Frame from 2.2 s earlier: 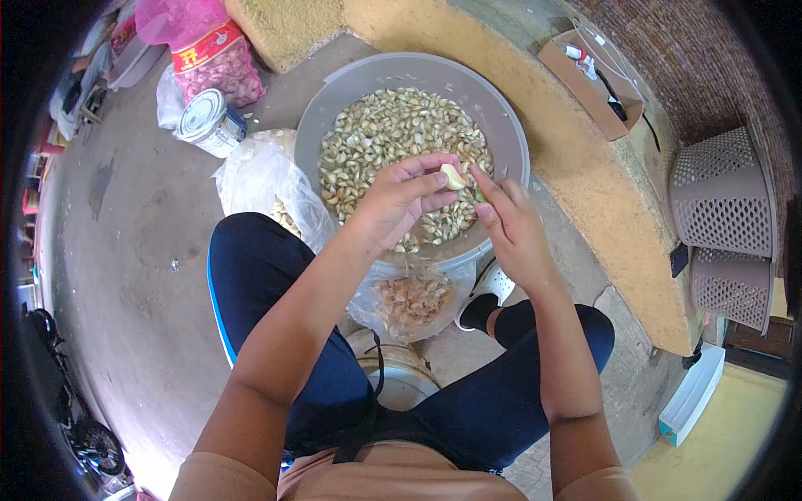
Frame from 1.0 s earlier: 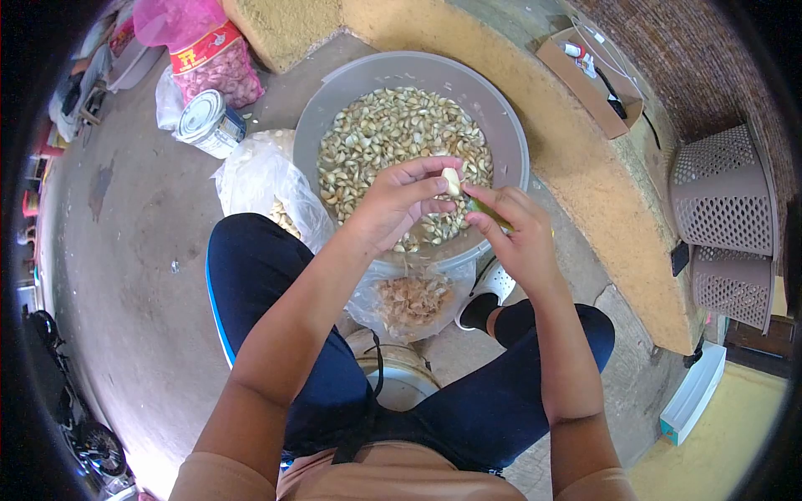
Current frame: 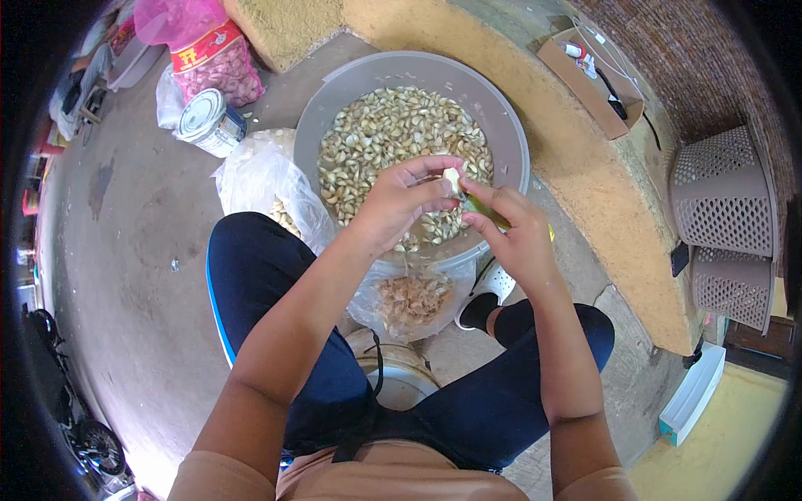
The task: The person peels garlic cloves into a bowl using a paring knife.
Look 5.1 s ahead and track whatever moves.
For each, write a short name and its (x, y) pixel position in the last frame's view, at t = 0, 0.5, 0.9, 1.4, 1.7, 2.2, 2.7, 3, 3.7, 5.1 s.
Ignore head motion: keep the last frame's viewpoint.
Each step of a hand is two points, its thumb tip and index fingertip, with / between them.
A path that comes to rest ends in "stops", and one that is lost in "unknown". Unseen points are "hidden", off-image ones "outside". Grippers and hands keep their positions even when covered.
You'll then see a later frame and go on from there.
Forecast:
green and yellow knife: (489, 212) (496, 202) (487, 199) (484, 205) (486, 214) (494, 219) (484, 226) (481, 226) (484, 221) (472, 208)
small garlic clove: hidden hidden hidden (446, 184) (444, 190) (460, 197) (457, 197) (458, 196) (455, 202) hidden
left hand: (450, 184)/(458, 162) (454, 193)/(460, 165) (449, 192)/(454, 168) (455, 193)/(458, 192) (451, 200)/(453, 190) (450, 194)/(450, 195) (451, 194)/(449, 195) (448, 193)/(448, 192) (439, 180)/(442, 177) (428, 310)/(432, 308)
right hand: (468, 220)/(468, 184) (476, 203)/(478, 177) (475, 203)/(472, 183) (468, 212)/(468, 185) (466, 218)/(466, 194) (460, 204)/(469, 201) (462, 199)/(455, 196) (460, 201)/(453, 197) (460, 203)/(456, 198) (461, 208)/(468, 213)

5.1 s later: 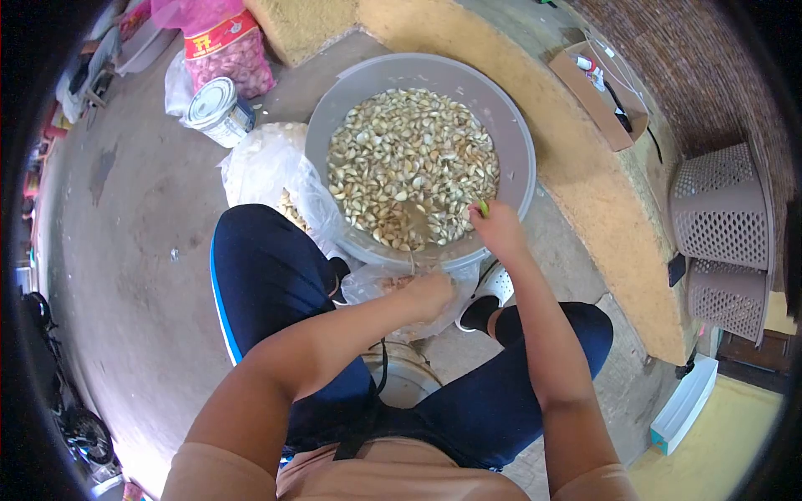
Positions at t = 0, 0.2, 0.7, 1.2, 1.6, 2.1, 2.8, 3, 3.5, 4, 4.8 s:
green and yellow knife: (484, 209) (452, 208) (314, 189) (496, 245) (559, 246) (552, 225) (535, 196) (534, 196) (532, 197) (515, 200) (505, 214)
handful of unpeeled garlic cloves: hidden hidden hidden hidden hidden hidden hidden hidden (416, 237) (453, 201) (438, 208)
left hand: (435, 308)/(439, 306) (428, 322)/(437, 315) (432, 315)/(451, 300) (427, 252)/(424, 235) (441, 289)/(443, 273) (447, 301)/(439, 299) (406, 233)/(405, 223) (418, 241)/(410, 228) (424, 229)/(428, 228) (451, 177)/(471, 176) (432, 178)/(456, 166)
right hand: (473, 209)/(479, 215) (444, 210)/(454, 215) (308, 201)/(316, 199) (476, 231)/(472, 233) (545, 233)/(536, 230) (544, 226)/(538, 223) (530, 197)/(525, 193) (528, 200)/(521, 192) (528, 201)/(519, 195) (498, 193)/(498, 188) (482, 188)/(477, 185)

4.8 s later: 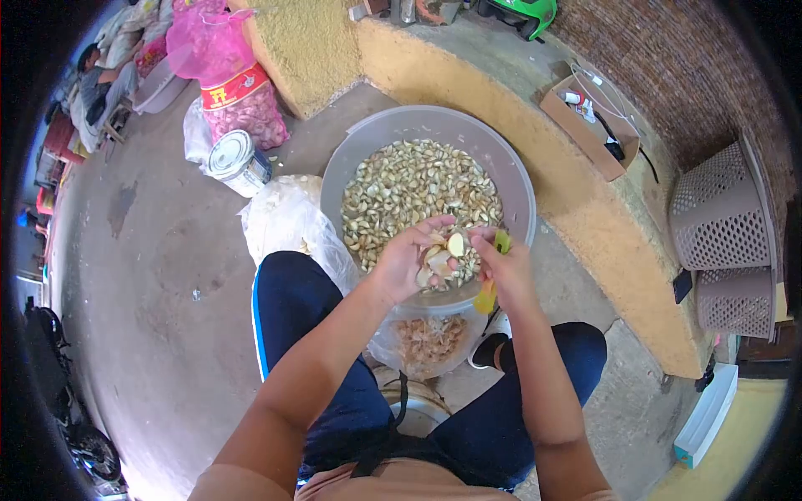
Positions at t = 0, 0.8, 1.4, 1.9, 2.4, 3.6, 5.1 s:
green and yellow knife: (496, 261) (499, 242) (498, 244) (500, 247) (451, 328) (483, 255) (497, 265)
handful of unpeeled garlic cloves: (437, 261) (429, 244) (438, 249) (433, 246) (412, 238) (413, 244) (441, 266)
plump pale garlic clove: (456, 244) (453, 231) (439, 232) (432, 229) (428, 214) hidden hidden
left hand: (430, 235)/(451, 222) (428, 217)/(447, 214) (460, 237)/(462, 235) (456, 236)/(452, 237) (420, 204)/(426, 211) (427, 223)/(450, 230) (459, 243)/(472, 251)
right hand: (475, 240)/(472, 237) (479, 221)/(474, 221) (478, 218)/(473, 221) (474, 230)/(475, 232) (451, 336)/(452, 327) (461, 256)/(462, 247) (494, 233)/(491, 233)

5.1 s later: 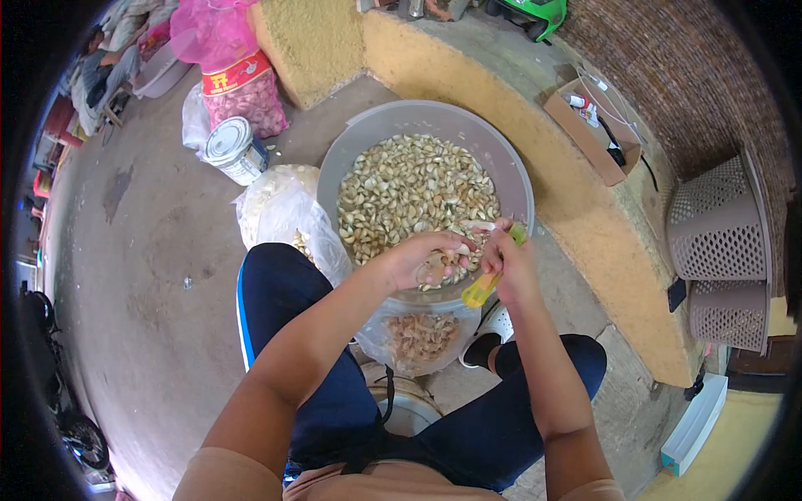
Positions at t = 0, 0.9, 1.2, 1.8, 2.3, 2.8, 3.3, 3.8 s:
green and yellow knife: (496, 264) (454, 256) (488, 263) (484, 339) (482, 270) (500, 257) (509, 248) (496, 265)
handful of unpeeled garlic cloves: (439, 263) (437, 255) (439, 251) (442, 240) (437, 246) (436, 242) (446, 258) (441, 252)
left hand: (458, 240)/(470, 249) (447, 231)/(459, 238) (437, 220)/(452, 228) (437, 214)/(460, 225) (433, 219)/(450, 231) (431, 220)/(445, 222) (466, 227)/(467, 248) (458, 218)/(463, 231)
right hand: (494, 231)/(492, 231) (443, 259)/(449, 242) (459, 265)/(465, 254) (446, 346)/(441, 334) (465, 265)/(469, 253) (473, 241)/(472, 235) (482, 241)/(483, 230) (485, 243)/(480, 233)

